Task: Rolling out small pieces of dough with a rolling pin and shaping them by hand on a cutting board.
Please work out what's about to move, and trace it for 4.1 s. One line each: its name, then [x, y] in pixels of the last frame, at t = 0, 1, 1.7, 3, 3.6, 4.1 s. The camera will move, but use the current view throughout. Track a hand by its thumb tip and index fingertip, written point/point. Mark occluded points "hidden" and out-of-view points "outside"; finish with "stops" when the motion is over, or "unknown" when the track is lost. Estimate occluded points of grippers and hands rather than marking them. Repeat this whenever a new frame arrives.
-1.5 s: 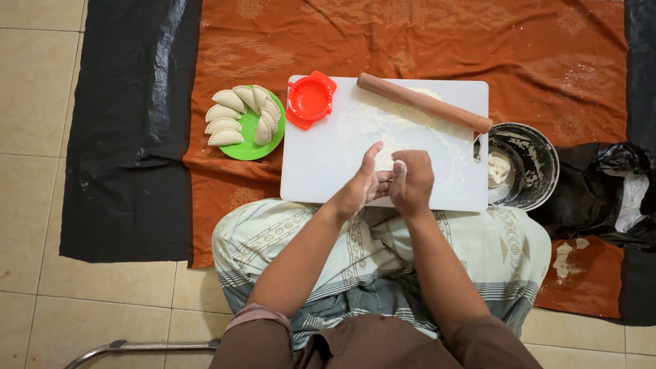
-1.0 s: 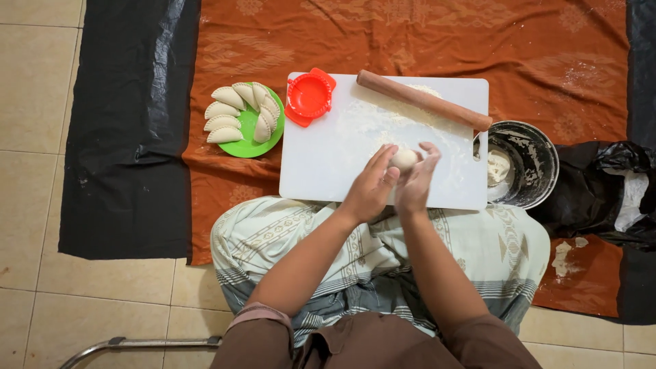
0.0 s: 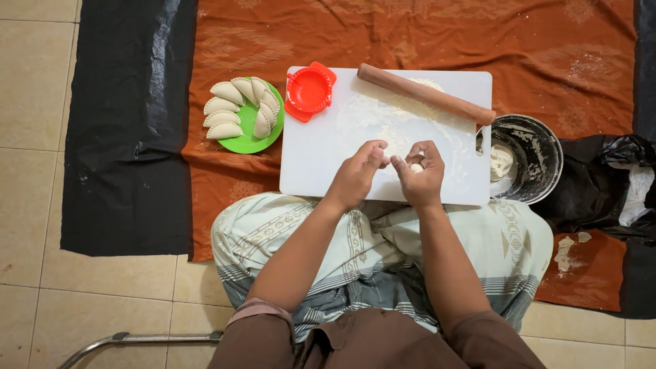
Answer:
small dough ball: [415, 166] [403, 166] hidden hidden [387, 168] hidden
left hand: [380, 149]/[386, 145] [371, 144]/[388, 141] [353, 137]/[360, 163] [347, 142]/[357, 159] [358, 149]/[385, 153] [314, 128]/[314, 122]
right hand: [394, 157]/[412, 156] [405, 154]/[396, 158] [401, 181]/[374, 165] [393, 193]/[372, 155] [383, 170]/[385, 160] [499, 139]/[497, 142]

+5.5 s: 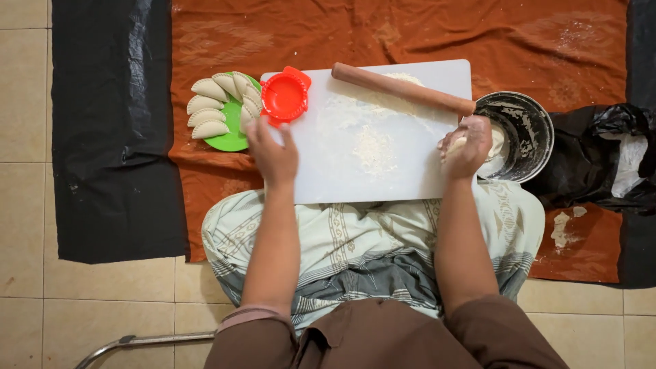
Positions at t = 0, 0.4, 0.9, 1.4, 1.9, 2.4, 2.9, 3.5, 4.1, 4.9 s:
small dough ball: [457, 147] [412, 150] [396, 173] [329, 159] [387, 172] [406, 171] [332, 159] hidden hidden [400, 170]
left hand: [285, 126]/[265, 116] [361, 154]/[345, 134] [368, 169]/[370, 147] [344, 141]/[345, 160] [340, 157]/[368, 148] [360, 169]/[371, 160] [344, 142]/[346, 167] [345, 164]/[372, 148] [356, 158]/[358, 150] [353, 162]/[369, 151]
right hand: [484, 122]/[466, 122] [437, 136]/[427, 129] [414, 150]/[399, 150] [396, 180]/[363, 164] [386, 166]/[372, 161] [381, 162]/[396, 171] [373, 187]/[359, 172] [384, 169]/[375, 163] [390, 185]/[378, 146] [409, 156]/[394, 160]

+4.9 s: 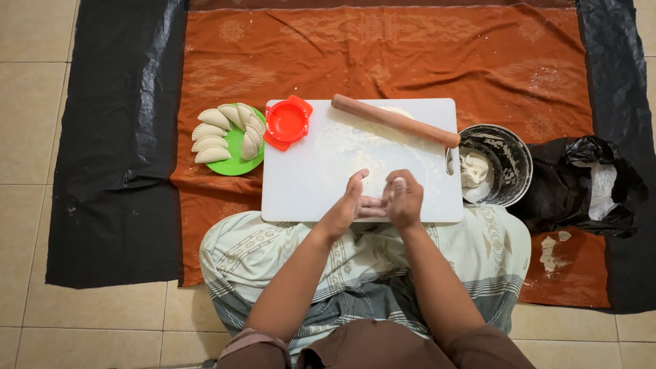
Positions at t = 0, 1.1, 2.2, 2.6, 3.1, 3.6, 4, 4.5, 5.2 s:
small dough ball: [395, 190] hidden [369, 202] [405, 188] [366, 171] [374, 178] [405, 184] [396, 184] [381, 186]
left hand: [353, 177]/[367, 170] [338, 168]/[362, 165] [348, 166]/[363, 164] [361, 179]/[384, 174] [367, 171]/[368, 155] [364, 154]/[368, 153] [368, 169]/[380, 166] [351, 163]/[359, 160] [361, 169]/[378, 170]
right hand: [403, 177]/[389, 180] [373, 185]/[371, 183] [379, 197]/[362, 189] [387, 179]/[398, 180] [407, 195]/[391, 156] [379, 183]/[368, 187] [385, 176]/[401, 165] [400, 197]/[380, 163] [374, 181]/[383, 177]

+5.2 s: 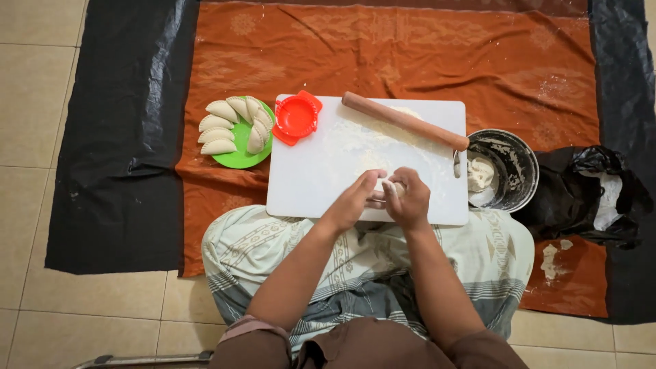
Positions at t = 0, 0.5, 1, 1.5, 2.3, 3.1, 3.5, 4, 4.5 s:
small dough ball: [388, 188] [378, 179] [364, 192] [401, 197] [347, 189] [415, 191] [399, 194] [377, 199] [415, 191]
left hand: [370, 170]/[385, 172] [387, 181]/[381, 161] [363, 177]/[367, 196] [377, 178]/[381, 179] [362, 177]/[364, 192] [392, 187]/[388, 168] [363, 181]/[371, 173] [369, 170]/[374, 162] [391, 194]/[394, 171]
right hand: [381, 183]/[390, 179] [407, 197]/[394, 168] [390, 218]/[377, 187] [383, 188]/[403, 188] [389, 213]/[378, 189] [406, 178]/[422, 173] [411, 211]/[403, 168] [387, 201]/[373, 185] [403, 180]/[419, 171]

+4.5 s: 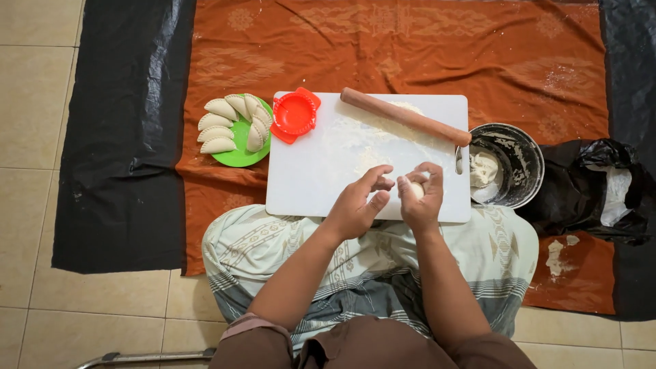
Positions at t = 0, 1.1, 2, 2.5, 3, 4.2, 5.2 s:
small dough ball: [414, 190] [379, 196] [378, 177] [375, 189] [408, 196] [397, 191] [383, 194]
left hand: [388, 193]/[392, 170] [376, 177]/[367, 170] [385, 180]/[378, 163] [369, 172]/[374, 180] [376, 178]/[379, 171] [360, 173]/[380, 163] [356, 180]/[365, 173]
right hand: [401, 179]/[417, 169] [378, 199]/[372, 186] [416, 191]/[397, 166] [388, 215]/[378, 178] [399, 186]/[405, 189] [391, 186]/[391, 181] [410, 210]/[382, 170]

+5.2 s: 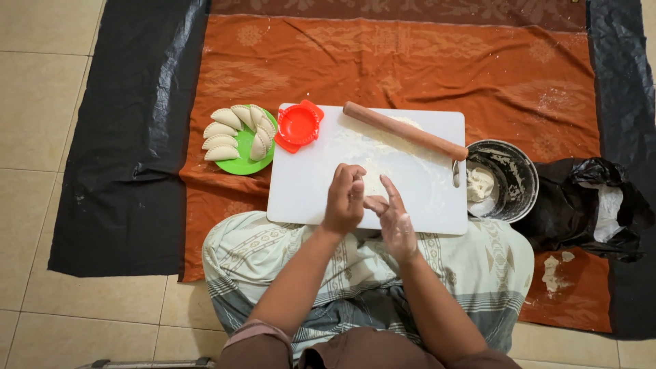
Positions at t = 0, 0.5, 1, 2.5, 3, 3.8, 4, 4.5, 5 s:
small dough ball: [384, 198] [377, 199] [399, 210] [390, 244] [390, 231] [389, 207] [400, 219] [366, 210] [379, 223]
left hand: [358, 182]/[366, 177] [367, 177]/[375, 178] [369, 178]/[374, 177] [360, 229]/[365, 224] [359, 200]/[365, 202] [353, 198]/[370, 189] [347, 202]/[360, 198] [358, 194]/[370, 204] [359, 199]/[364, 193]
right hand: [410, 214]/[383, 174] [382, 204]/[371, 190] [378, 198]/[390, 211] [370, 246]/[387, 247] [394, 229]/[378, 198] [379, 200]/[382, 194] [379, 213]/[396, 208] [413, 241]/[391, 204] [380, 219]/[375, 205]

